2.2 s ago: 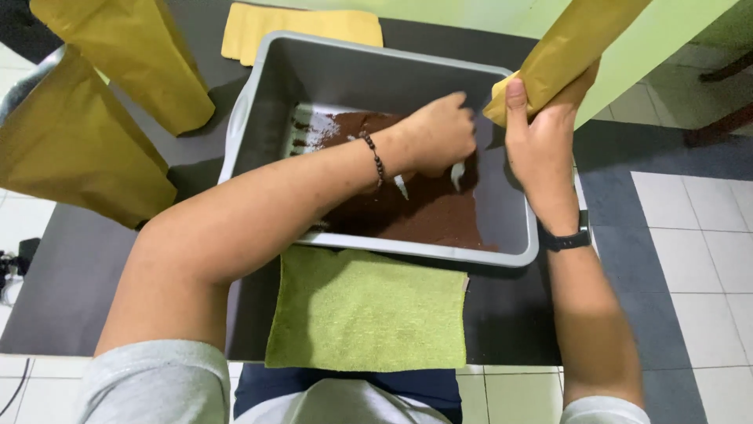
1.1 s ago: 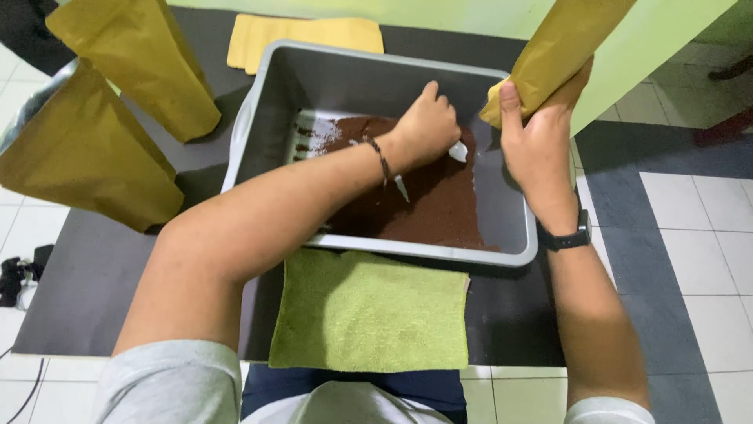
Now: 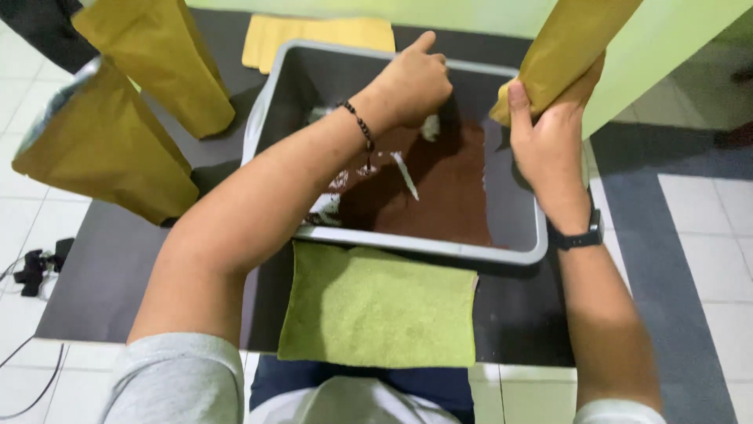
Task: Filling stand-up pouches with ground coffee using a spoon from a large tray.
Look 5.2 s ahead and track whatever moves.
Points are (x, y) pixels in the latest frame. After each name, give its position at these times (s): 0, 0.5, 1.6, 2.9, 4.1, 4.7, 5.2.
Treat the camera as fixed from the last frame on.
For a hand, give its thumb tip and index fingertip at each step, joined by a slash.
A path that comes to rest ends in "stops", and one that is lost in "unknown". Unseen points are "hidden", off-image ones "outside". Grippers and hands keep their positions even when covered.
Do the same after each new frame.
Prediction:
white plastic spoon: (431, 124) (458, 167) (464, 148) (467, 120) (464, 125) (465, 125) (474, 115)
yellow foil-lined stand-up pouch: (569, 49) (574, 48) (582, 44) (574, 49) (584, 87) (593, 81) (598, 74)
left hand: (427, 107)/(421, 108) (453, 147)/(452, 152) (455, 128)/(452, 130) (438, 117)/(454, 112) (436, 105)/(439, 128) (441, 110)/(439, 133) (446, 105)/(452, 115)
right hand: (515, 80)/(581, 48) (519, 81)/(598, 46) (522, 84)/(601, 49) (519, 83)/(597, 47) (530, 80)/(583, 34) (514, 79)/(574, 29) (520, 79)/(572, 35)

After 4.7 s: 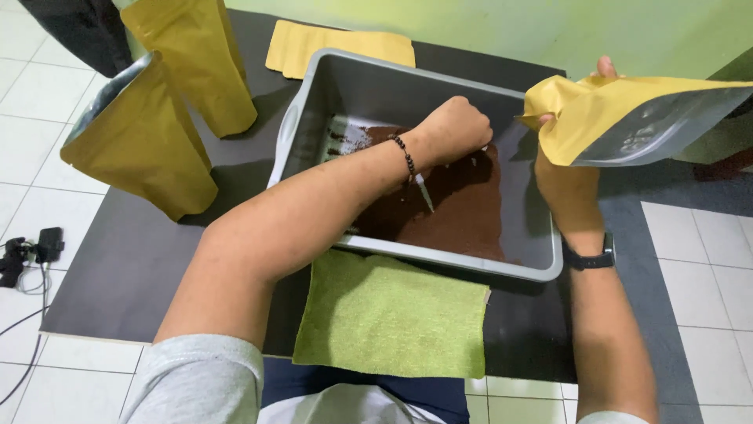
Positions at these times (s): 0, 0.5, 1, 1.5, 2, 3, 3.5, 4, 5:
white plastic spoon: (484, 146) (492, 137) (479, 188) (477, 188) (447, 141) (489, 197) (486, 188) (485, 176) (487, 137)
yellow foil-lined stand-up pouch: (621, 118) (623, 110) (618, 104) (616, 105) (615, 104) (616, 99) (610, 97) stops
left hand: (460, 130)/(457, 151) (466, 125)/(471, 135) (467, 170)/(477, 187) (463, 172)/(468, 185) (433, 122)/(432, 131) (468, 173)/(468, 179) (473, 168)/(470, 171) (467, 167)/(473, 158) (462, 137)/(471, 128)
right hand: (546, 110)/(605, 69) (549, 110)/(601, 74) (548, 110)/(603, 71) (546, 114)/(591, 76) (541, 116)/(591, 78) (547, 125)/(560, 90) (544, 129)/(569, 93) (537, 128)/(587, 94) (537, 126)/(589, 93)

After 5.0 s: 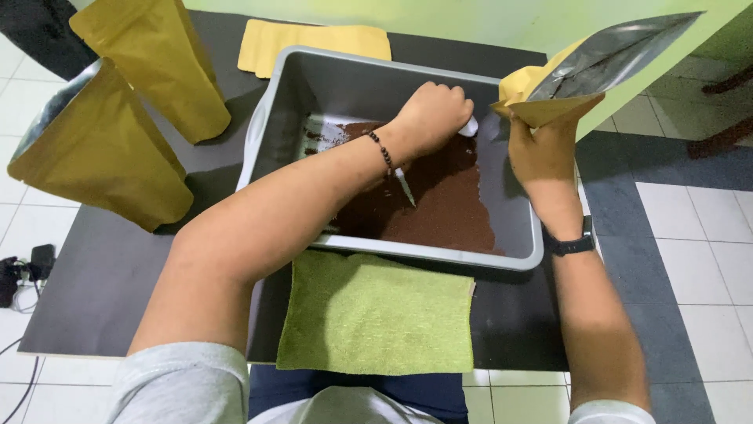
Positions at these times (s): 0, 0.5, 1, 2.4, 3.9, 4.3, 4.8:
white plastic spoon: (468, 125) (467, 127) (451, 159) (458, 184) (468, 186) (469, 161) (473, 146)
yellow foil-lined stand-up pouch: (586, 71) (583, 74) (574, 75) (569, 78) (576, 76) stops
left hand: (444, 126)/(452, 117) (434, 130)/(455, 121) (424, 157)/(433, 159) (440, 185)/(439, 187) (452, 173)/(452, 176) (445, 151)/(446, 157) (445, 136)/(449, 142)
right hand: (515, 111)/(564, 73) (524, 109)/(553, 73) (520, 114)/(595, 65) (525, 117)/(595, 68) (526, 112)/(591, 73) (522, 116)/(586, 76) (523, 115)/(566, 82)

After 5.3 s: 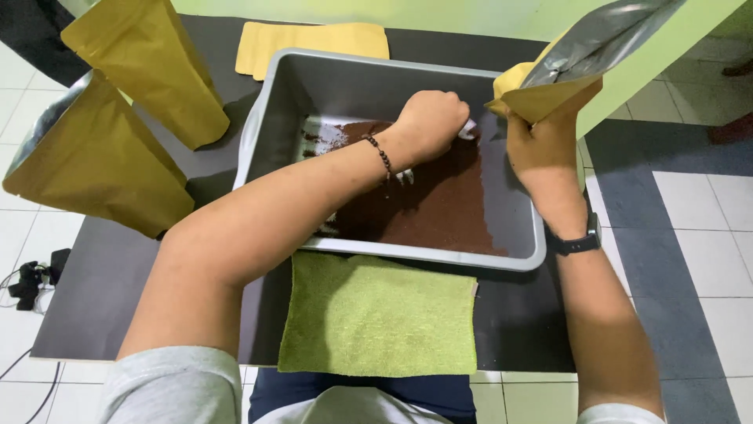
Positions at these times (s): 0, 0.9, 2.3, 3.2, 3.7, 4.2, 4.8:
white plastic spoon: (467, 128) (468, 132) (463, 159) (475, 131) (460, 126) (476, 194) (466, 178)
left hand: (437, 126)/(445, 135) (441, 121)/(450, 123) (448, 136)/(444, 151) (446, 124)/(442, 138) (440, 117)/(441, 123) (464, 176)/(456, 173) (459, 159)/(446, 160)
right hand: (519, 106)/(525, 81) (521, 103)/(563, 74) (525, 105)/(546, 76) (529, 102)/(591, 59) (531, 106)/(589, 65) (526, 103)/(591, 57) (529, 106)/(579, 64)

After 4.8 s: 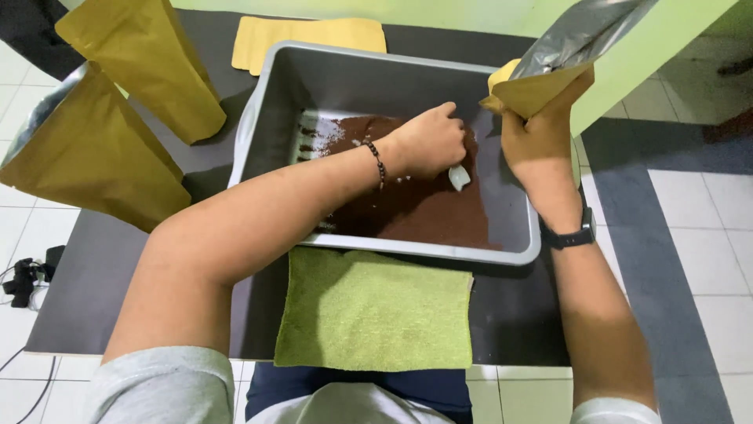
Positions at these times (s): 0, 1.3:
white plastic spoon: (458, 174) (436, 152)
left hand: (451, 156)/(438, 157) (416, 150)/(411, 151)

